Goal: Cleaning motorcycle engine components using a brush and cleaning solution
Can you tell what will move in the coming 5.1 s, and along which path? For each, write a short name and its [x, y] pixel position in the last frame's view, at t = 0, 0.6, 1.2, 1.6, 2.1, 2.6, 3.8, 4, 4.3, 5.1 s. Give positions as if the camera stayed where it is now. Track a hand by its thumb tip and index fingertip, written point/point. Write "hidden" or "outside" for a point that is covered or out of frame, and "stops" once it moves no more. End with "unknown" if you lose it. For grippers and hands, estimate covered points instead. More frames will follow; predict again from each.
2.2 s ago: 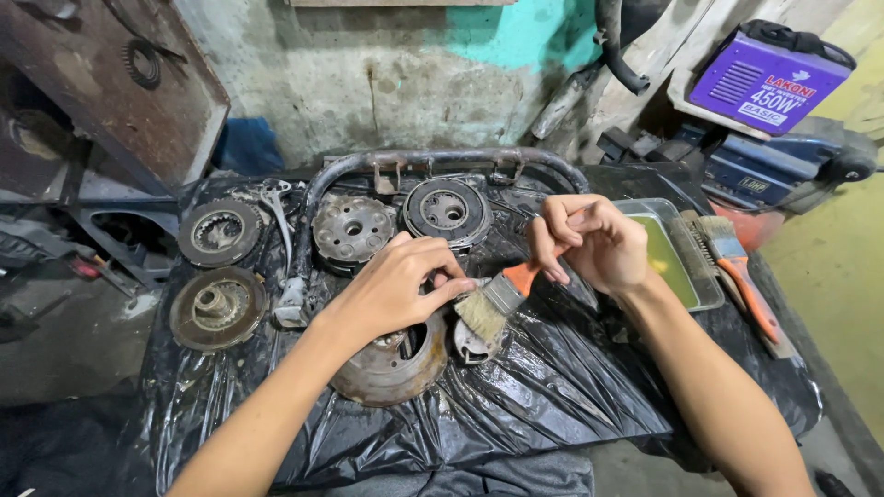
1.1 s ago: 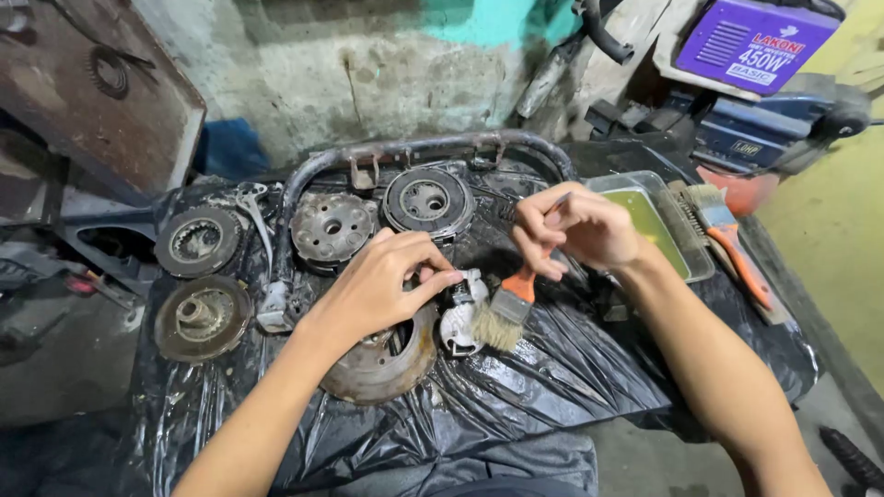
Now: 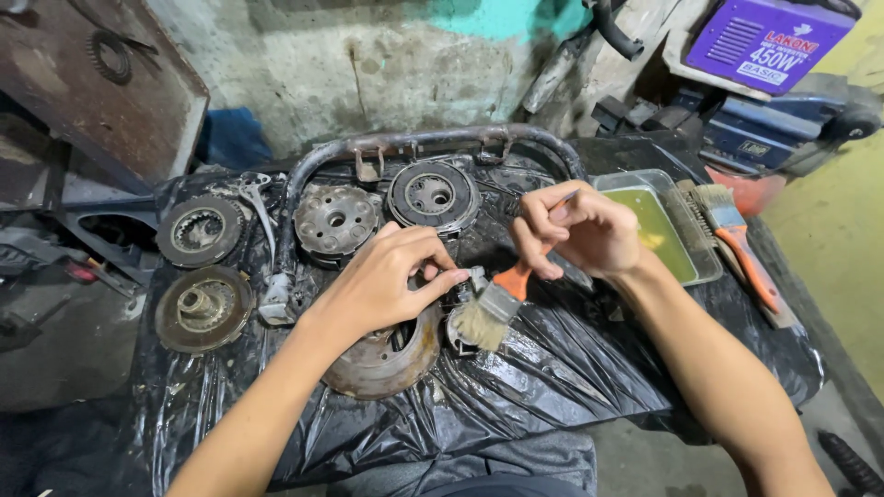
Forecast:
orange-handled paintbrush: [511, 284] [512, 288] [518, 302] [509, 275] [520, 300] [520, 264] [490, 285] [508, 306] [526, 285] [509, 265]
right hand: [560, 222]/[569, 235] [559, 228]/[565, 242] [555, 236]/[562, 249] [563, 213]/[566, 226] [555, 236]/[559, 247] [571, 197]/[573, 211] [551, 223]/[554, 235] [545, 242]/[552, 253] [566, 214]/[572, 225] [519, 199]/[506, 208]

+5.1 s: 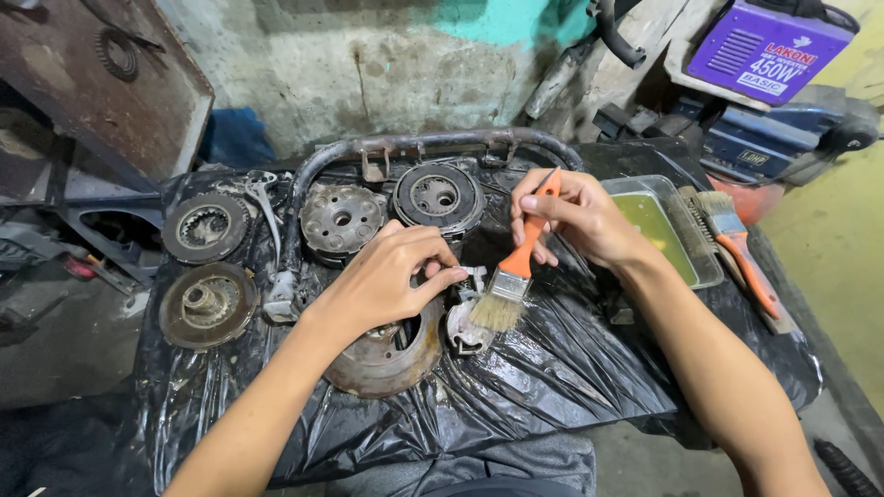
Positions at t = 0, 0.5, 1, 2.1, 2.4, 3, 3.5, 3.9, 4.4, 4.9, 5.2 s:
orange-handled paintbrush: [515, 266] [514, 258] [504, 257] [521, 273] [525, 275] [510, 274] [512, 268] [516, 263] [506, 248] [505, 261] [512, 265]
right hand: [526, 201]/[513, 209] [532, 190]/[516, 199] [528, 191]/[512, 199] [529, 197]/[517, 214] [528, 197]/[519, 216] [524, 199]/[517, 221] [532, 192]/[523, 214] [536, 189]/[526, 210] [546, 177]/[533, 199] [526, 188]/[520, 209] [539, 192]/[530, 214]

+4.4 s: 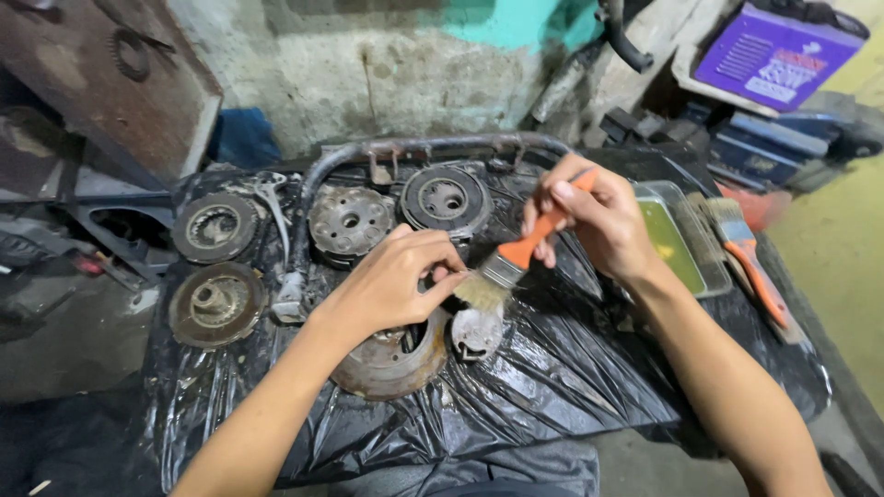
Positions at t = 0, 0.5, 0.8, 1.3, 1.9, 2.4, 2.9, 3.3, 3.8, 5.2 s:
orange-handled paintbrush: [515, 254] [513, 267] [521, 271] [512, 277] [537, 276] [530, 278] [538, 268] [541, 265] [539, 283] [538, 293]
right hand: [557, 185]/[542, 206] [536, 195]/[530, 216] [549, 199]/[539, 221] [546, 211]/[533, 233] [573, 207]/[561, 226] [568, 207]/[553, 227] [576, 194]/[561, 215] [579, 191]/[568, 211] [556, 207]/[548, 225] [546, 216]/[541, 238]

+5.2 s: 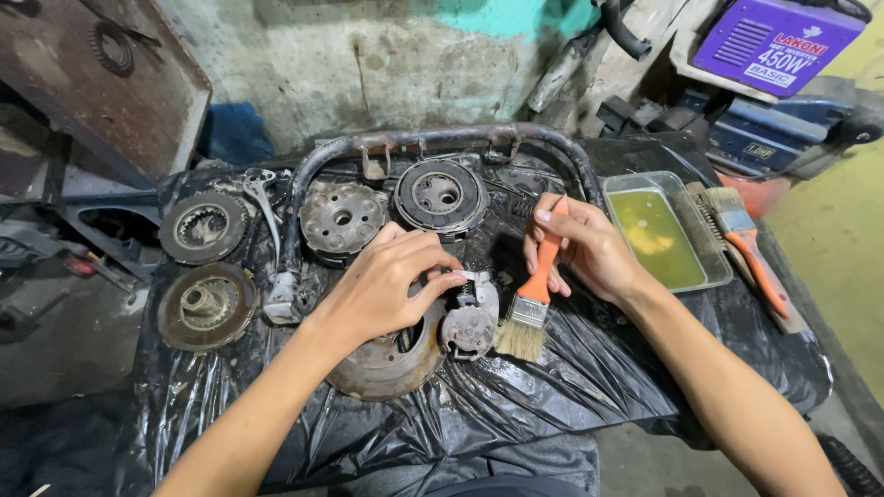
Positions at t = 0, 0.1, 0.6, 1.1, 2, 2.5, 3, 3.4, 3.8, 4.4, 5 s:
orange-handled paintbrush: [535, 290] [534, 286] [542, 248] [536, 275] [528, 286] [513, 266] [520, 290] [517, 291] [514, 270] [512, 275] [517, 286]
right hand: [541, 210]/[536, 233] [545, 207]/[538, 228] [587, 177]/[575, 195] [560, 197]/[552, 219] [547, 205]/[537, 224] [561, 196]/[543, 215] [577, 231]/[566, 241] [587, 253]/[580, 253] [589, 241]/[577, 239] [585, 241]/[574, 242] [583, 239]/[570, 240]

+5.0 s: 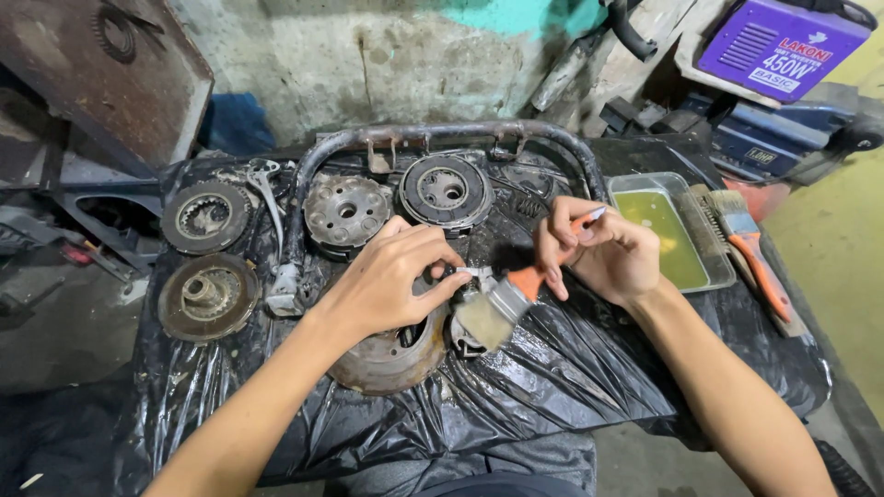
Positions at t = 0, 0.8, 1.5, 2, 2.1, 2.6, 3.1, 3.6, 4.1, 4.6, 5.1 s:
orange-handled paintbrush: [522, 284] [523, 291] [518, 276] [510, 287] [513, 300] [513, 307] [511, 292] [526, 281] [529, 288] [536, 275] [543, 297]
right hand: [590, 239]/[576, 240] [581, 242]/[565, 239] [582, 231]/[565, 232] [579, 240]/[559, 245] [575, 251]/[557, 257] [568, 255]/[551, 262] [571, 246]/[556, 250] [583, 234]/[570, 234] [580, 237]/[565, 236] [592, 222]/[577, 218] [591, 239]/[581, 241]

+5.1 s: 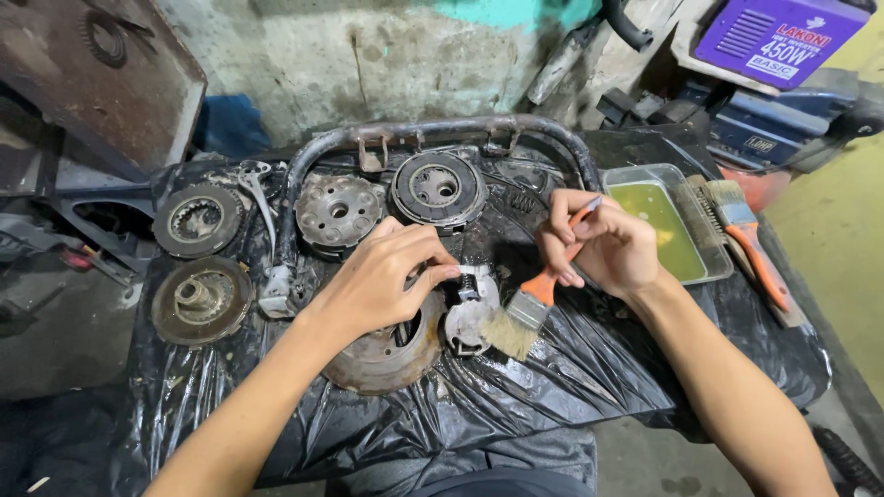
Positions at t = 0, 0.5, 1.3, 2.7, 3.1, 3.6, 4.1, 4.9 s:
orange-handled paintbrush: [537, 291] [540, 297] [532, 284] [521, 291] [527, 267] [529, 289] [533, 273] [535, 299]
right hand: [585, 231]/[575, 234] [582, 235]/[570, 240] [577, 218]/[562, 220] [554, 215]/[533, 219] [573, 197]/[557, 200] [560, 218]/[546, 224] [572, 203]/[557, 208] [559, 223]/[544, 231]

